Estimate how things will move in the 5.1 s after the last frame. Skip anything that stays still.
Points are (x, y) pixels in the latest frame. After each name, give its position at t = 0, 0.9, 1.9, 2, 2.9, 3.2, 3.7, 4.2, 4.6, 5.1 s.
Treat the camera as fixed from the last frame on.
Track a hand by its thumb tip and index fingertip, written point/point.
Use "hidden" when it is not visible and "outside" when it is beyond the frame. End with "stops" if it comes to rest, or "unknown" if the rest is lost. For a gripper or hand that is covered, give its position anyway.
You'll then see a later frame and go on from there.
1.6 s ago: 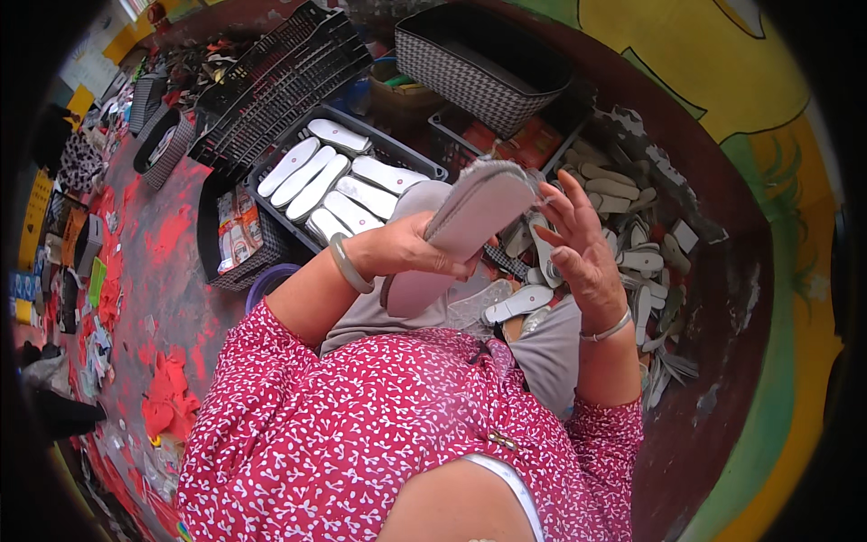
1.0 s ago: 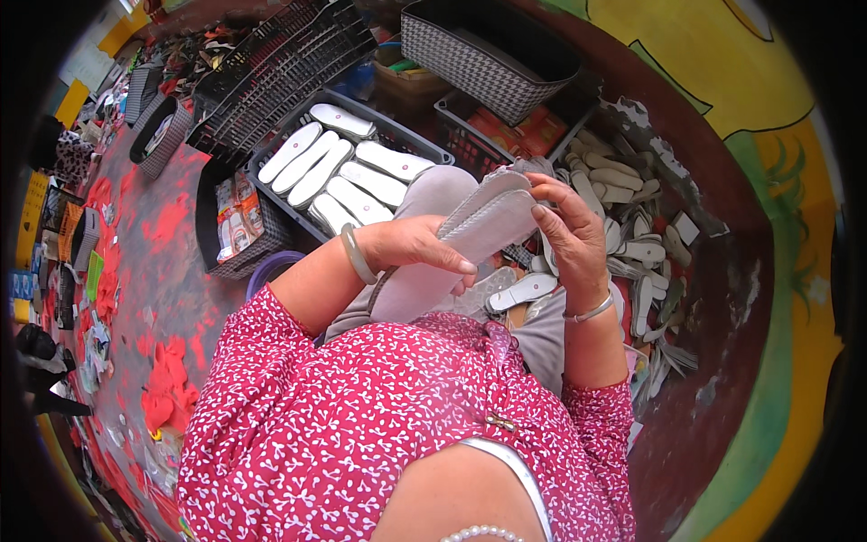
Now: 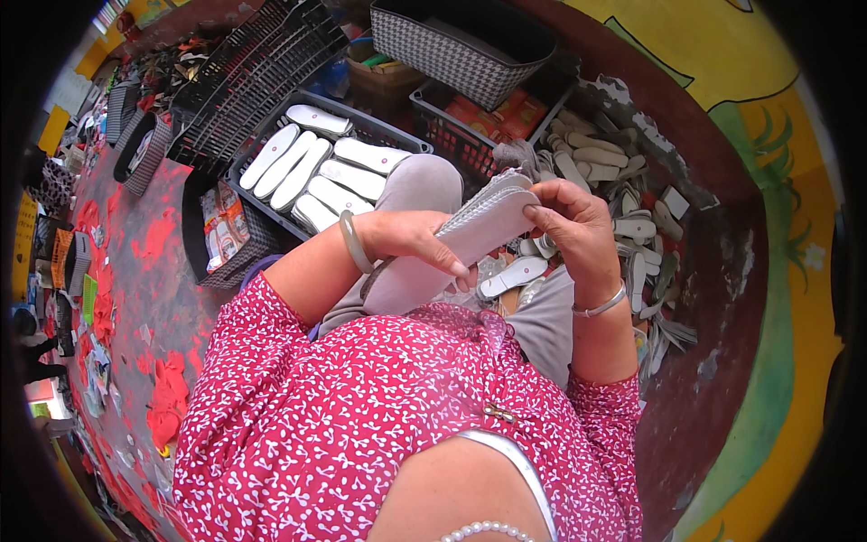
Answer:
stack of white insoles: (455, 241) (443, 233) (476, 214) (475, 212) (491, 222) (523, 217) (433, 232) (279, 164) (278, 196) (305, 166)
left hand: (463, 274)/(493, 256) (464, 242)/(478, 248) (485, 181)/(486, 122) (480, 176)/(485, 119) (451, 157)/(459, 143) (482, 223)/(490, 181) (472, 244)/(468, 233) (269, 159)/(271, 157) (268, 189)/(270, 190) (290, 161)/(293, 161)
right hand: (530, 210)/(525, 197) (496, 221)/(490, 162) (493, 258)/(475, 239) (497, 259)/(480, 238) (530, 257)/(523, 237) (583, 251)/(575, 230) (522, 241)/(497, 216) (541, 209)/(530, 170) (547, 270)/(546, 257) (534, 267)/(533, 256)

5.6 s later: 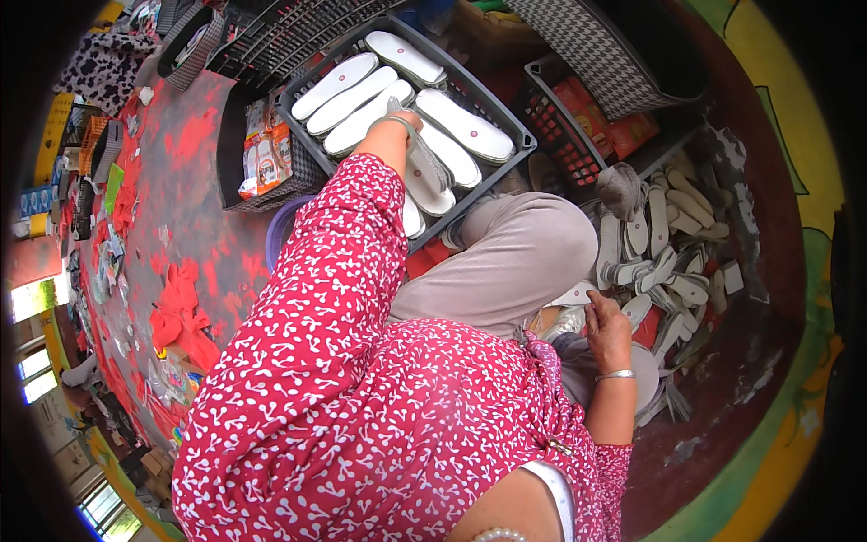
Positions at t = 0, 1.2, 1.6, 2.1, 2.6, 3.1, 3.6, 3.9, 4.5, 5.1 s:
stack of white insoles: (423, 160) (419, 142) stops
left hand: (416, 130)/(414, 133) (411, 149)/(408, 156) (416, 155)/(417, 159) (399, 144)/(399, 149) (398, 143)/(417, 118) (402, 139)/(430, 128) (404, 139)/(423, 124) (387, 151)/(399, 146) (407, 135)/(427, 126) (421, 163)/(408, 130)
right hand: (589, 311)/(592, 294) (568, 316)/(570, 300) unknown

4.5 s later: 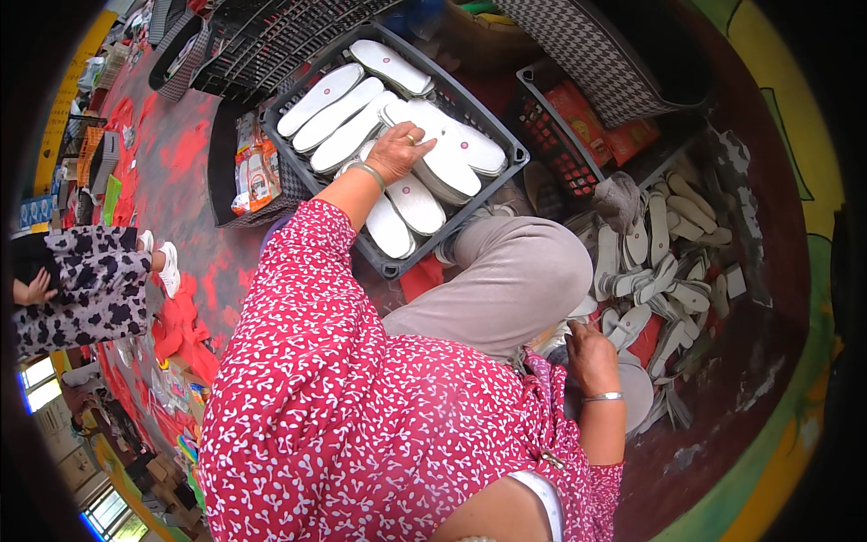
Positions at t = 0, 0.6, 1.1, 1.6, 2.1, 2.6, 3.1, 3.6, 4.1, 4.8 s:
stack of white insoles: (436, 156) (430, 161) (429, 165) (433, 163) (450, 160) (455, 143) stops
left hand: (414, 149)/(434, 140) (429, 178)/(415, 143) (450, 190)/(420, 153) (414, 140)/(391, 141) (436, 154)/(402, 147) (411, 143)/(392, 140) (620, 151)/(620, 148) (598, 248)/(602, 243) (605, 274)/(616, 269) (584, 314)/(598, 304)
right hand: (570, 337)/(573, 324) (572, 335)/(573, 321) (575, 334)/(577, 317) (572, 337)/(576, 323) (572, 339)/(574, 332) (588, 352)/(589, 347) (547, 469)/(570, 469) outside (573, 411)/(566, 400) (640, 319)/(640, 324)

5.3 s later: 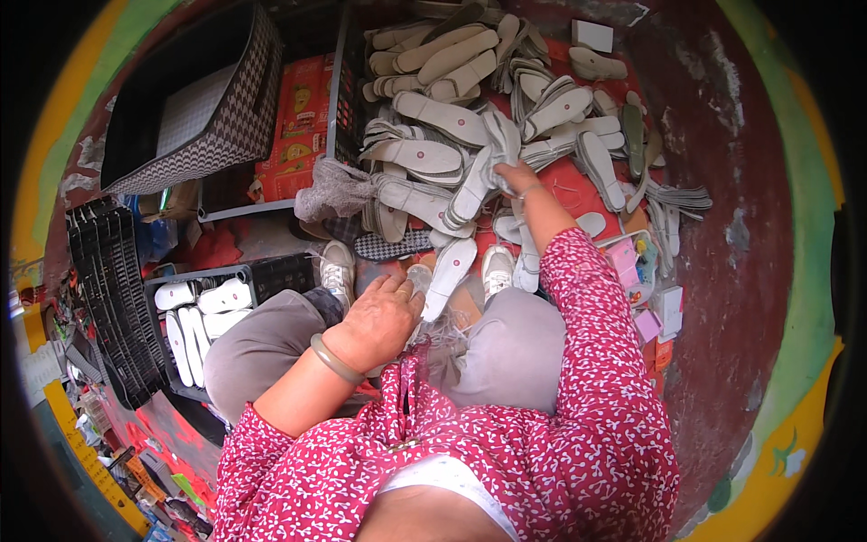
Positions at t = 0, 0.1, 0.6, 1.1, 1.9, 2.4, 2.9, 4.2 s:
bundle of white insoles with grey edges: (501, 144) (517, 154) (518, 168) (334, 268) (307, 244) (292, 243) (265, 248) (308, 238)
left hand: (413, 318)/(418, 295) (415, 316)/(420, 293) (428, 228)/(429, 211) (331, 216)/(333, 174) (292, 210)/(283, 181) (298, 217)/(281, 178) (248, 235)/(205, 209) (341, 218)/(334, 175)
right hand: (491, 164)/(501, 162) (522, 156)/(516, 163) (591, 220)/(549, 217) (421, 302)/(406, 265) (389, 257)/(377, 230) (380, 277)/(363, 226) (383, 272)/(355, 244) (358, 268)/(367, 198)

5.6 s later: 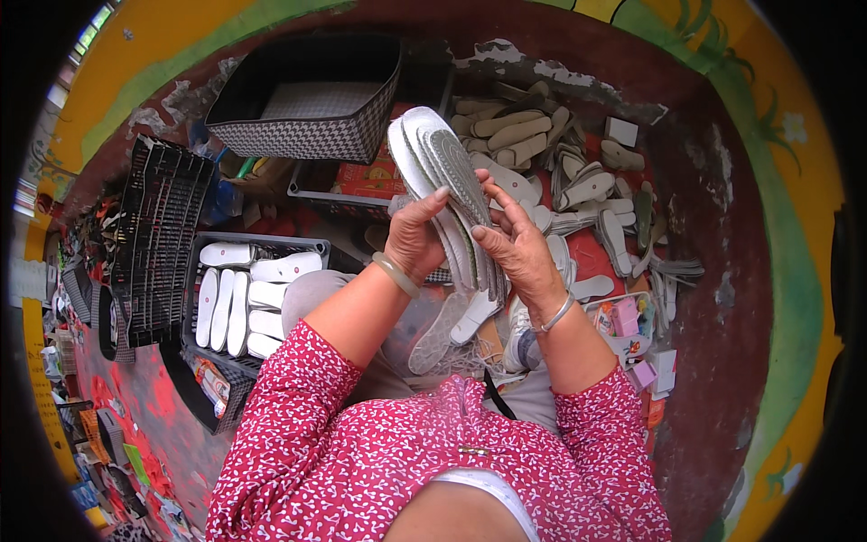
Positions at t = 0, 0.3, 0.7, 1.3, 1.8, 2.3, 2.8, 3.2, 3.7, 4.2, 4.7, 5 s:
bundle of white insoles with grey edges: (454, 196) (456, 207) (448, 208) (436, 199) (443, 202) (461, 196) (466, 197) (465, 192) (512, 212) (525, 224) (516, 293) (548, 224)
white insoles with red sticker: hidden hidden (495, 215) (548, 242) hidden hidden hidden hidden hidden (499, 211) stops
left hand: (443, 191)/(476, 170) (436, 182)/(467, 165) (434, 182)/(464, 166) (421, 160)/(445, 149) (450, 175)/(463, 172) (472, 188)/(488, 192) (458, 174)/(488, 182) (474, 184)/(498, 190) (520, 260)/(515, 206) (512, 271)/(521, 221) (506, 311)/(531, 292) (455, 209)/(491, 183)
right hand: (482, 227)/(484, 189) (494, 213)/(480, 196) (505, 207)/(484, 200) (552, 240)/(552, 237) (484, 202)/(467, 189) (471, 220)/(482, 189) (491, 207)/(489, 185) (468, 218)/(483, 184) (504, 206)/(533, 164) (540, 191)/(543, 172) (558, 299)/(543, 270) (610, 238)/(598, 213)

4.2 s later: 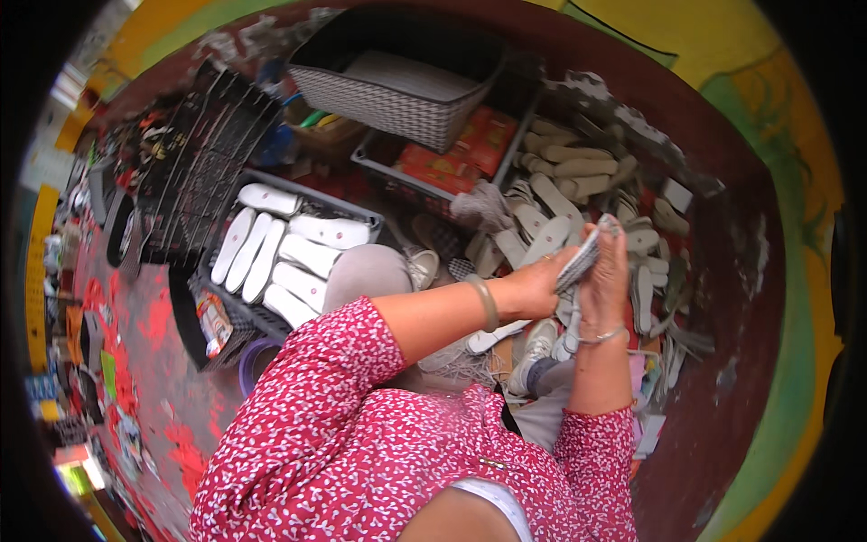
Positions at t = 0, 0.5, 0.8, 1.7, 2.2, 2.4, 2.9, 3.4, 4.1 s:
bundle of white insoles with grey edges: (583, 257) (556, 320) (606, 263) (524, 202) (531, 215) (513, 212) (518, 191) (525, 199) (513, 202)
left hand: (558, 298)/(578, 253) (541, 335)/(567, 323) (535, 226)/(565, 210) (502, 149)/(486, 101) (506, 152)/(495, 112) (468, 133)/(464, 105) (523, 182)/(526, 135) (542, 211)/(549, 156) (521, 199)/(530, 161)
right hand: (608, 231)/(611, 214) (595, 336)/(588, 305) (654, 292)/(649, 266) (594, 247)/(560, 230) (598, 241)/(572, 228) (580, 247)/(550, 232) (553, 243)/(534, 222) (545, 233)/(532, 228) (558, 232)/(545, 219)

